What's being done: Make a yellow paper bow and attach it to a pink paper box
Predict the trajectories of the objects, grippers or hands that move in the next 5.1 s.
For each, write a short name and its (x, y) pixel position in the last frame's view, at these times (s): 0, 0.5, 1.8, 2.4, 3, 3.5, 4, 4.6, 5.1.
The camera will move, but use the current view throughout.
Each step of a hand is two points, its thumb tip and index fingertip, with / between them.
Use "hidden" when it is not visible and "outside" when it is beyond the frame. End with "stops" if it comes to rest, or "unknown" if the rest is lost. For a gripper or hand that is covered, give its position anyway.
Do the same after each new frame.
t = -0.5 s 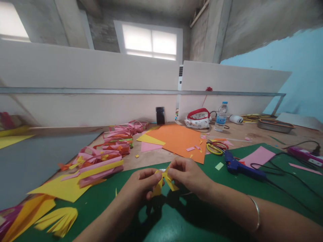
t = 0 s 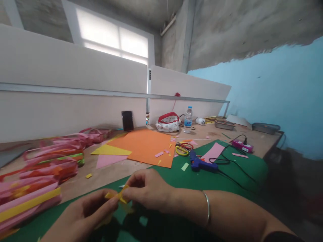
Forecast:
yellow paper bow: (119, 198) (117, 203) (125, 212) (126, 214) (126, 213) (124, 214) (110, 207) (99, 208) (97, 223)
pink paper box with yellow band: (28, 207) (28, 207) (28, 207) (28, 207) (28, 207) (28, 207) (28, 207) (12, 217) (75, 178)
blue hot glue gun: (201, 163) (201, 163) (195, 161) (180, 206) (175, 207) (201, 164) (203, 166) stops
left hand: (123, 206)/(116, 213) (108, 186)/(109, 186) (104, 240)/(113, 229) (106, 238)/(124, 224) (109, 238)/(124, 226) (105, 236)/(120, 225) (107, 213)/(104, 222) outside (76, 175)/(76, 160)
right hand: (122, 198)/(124, 196) (124, 194)/(128, 197) (208, 164)/(199, 160) (188, 225)/(174, 212) (180, 222)/(167, 217) (203, 168)/(198, 159) (126, 195)/(126, 206) (121, 193)/(115, 204) (123, 208)/(115, 217)

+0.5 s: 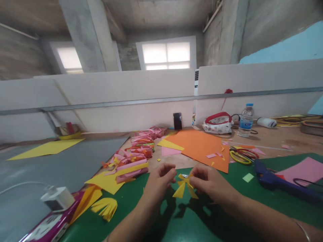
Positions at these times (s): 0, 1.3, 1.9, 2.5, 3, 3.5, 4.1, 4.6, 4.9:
yellow paper bow: (185, 184) (198, 192) (202, 194) (201, 193) (201, 193) (189, 183) (183, 180) (189, 189) (189, 184)
pink paper box with yellow band: (132, 171) (132, 171) (132, 171) (132, 171) (132, 171) (132, 171) (135, 169) (164, 156) (173, 161)
blue hot glue gun: (280, 184) (266, 174) (260, 214) (253, 212) (281, 180) (291, 183) stops
left hand: (179, 168)/(178, 169) (187, 205)/(192, 200) (192, 203)/(200, 201) (193, 204)/(200, 202) (191, 201)/(199, 199) (186, 186)/(187, 192) (130, 173)/(129, 164) (169, 154)/(163, 145) (179, 173)/(167, 153)
right hand: (190, 180)/(193, 183) (295, 185)/(274, 174) (276, 241)/(250, 217) (264, 231)/(242, 217) (286, 186)/(275, 172) (201, 179)/(200, 187) (196, 176)/(193, 182) (206, 186)/(198, 191) (202, 184)/(198, 192)

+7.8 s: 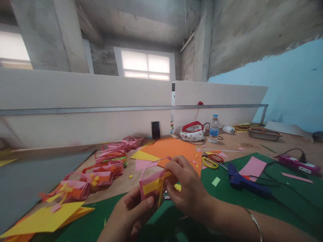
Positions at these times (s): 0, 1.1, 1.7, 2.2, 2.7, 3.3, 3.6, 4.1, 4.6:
yellow paper bow: (160, 184) (162, 188) (157, 177) (155, 170) (152, 168) (149, 186) (153, 169) (98, 155) (89, 183)
pink paper box with yellow band: (155, 184) (157, 189) (155, 177) (153, 170) (152, 169) (151, 186) (157, 168) (97, 155) (90, 183)
right hand: (170, 183)/(164, 176) (169, 175)/(166, 179) (170, 163)/(171, 158) (167, 168)/(169, 168) (167, 166)/(169, 167) (164, 170)/(167, 176) (170, 155)/(172, 161) (114, 138)/(115, 140) (106, 161)/(108, 161)

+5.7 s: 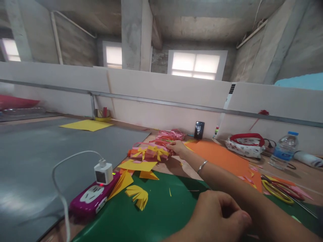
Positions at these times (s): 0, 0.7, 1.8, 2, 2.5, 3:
yellow paper bow: (157, 152) (157, 155) (164, 150) (158, 152) stops
left hand: (248, 224)/(245, 226) (259, 232)/(249, 226) outside/(249, 225) (266, 233)/(243, 212) (228, 191)/(226, 205) (237, 196)/(229, 198)
right hand: (165, 146)/(165, 146) (164, 147)/(164, 147) (172, 144)/(171, 144) (166, 144)/(166, 144) (175, 142)/(175, 142) (224, 195)/(223, 204)

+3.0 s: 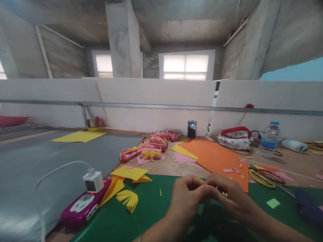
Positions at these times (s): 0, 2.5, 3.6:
small fringed yellow paper scrap: hidden (235, 198) (174, 163)
left hand: (215, 187)/(210, 191) outside (237, 236)/(238, 232)
right hand: (206, 189)/(207, 197) (260, 193)/(251, 193) (175, 165)/(174, 161)

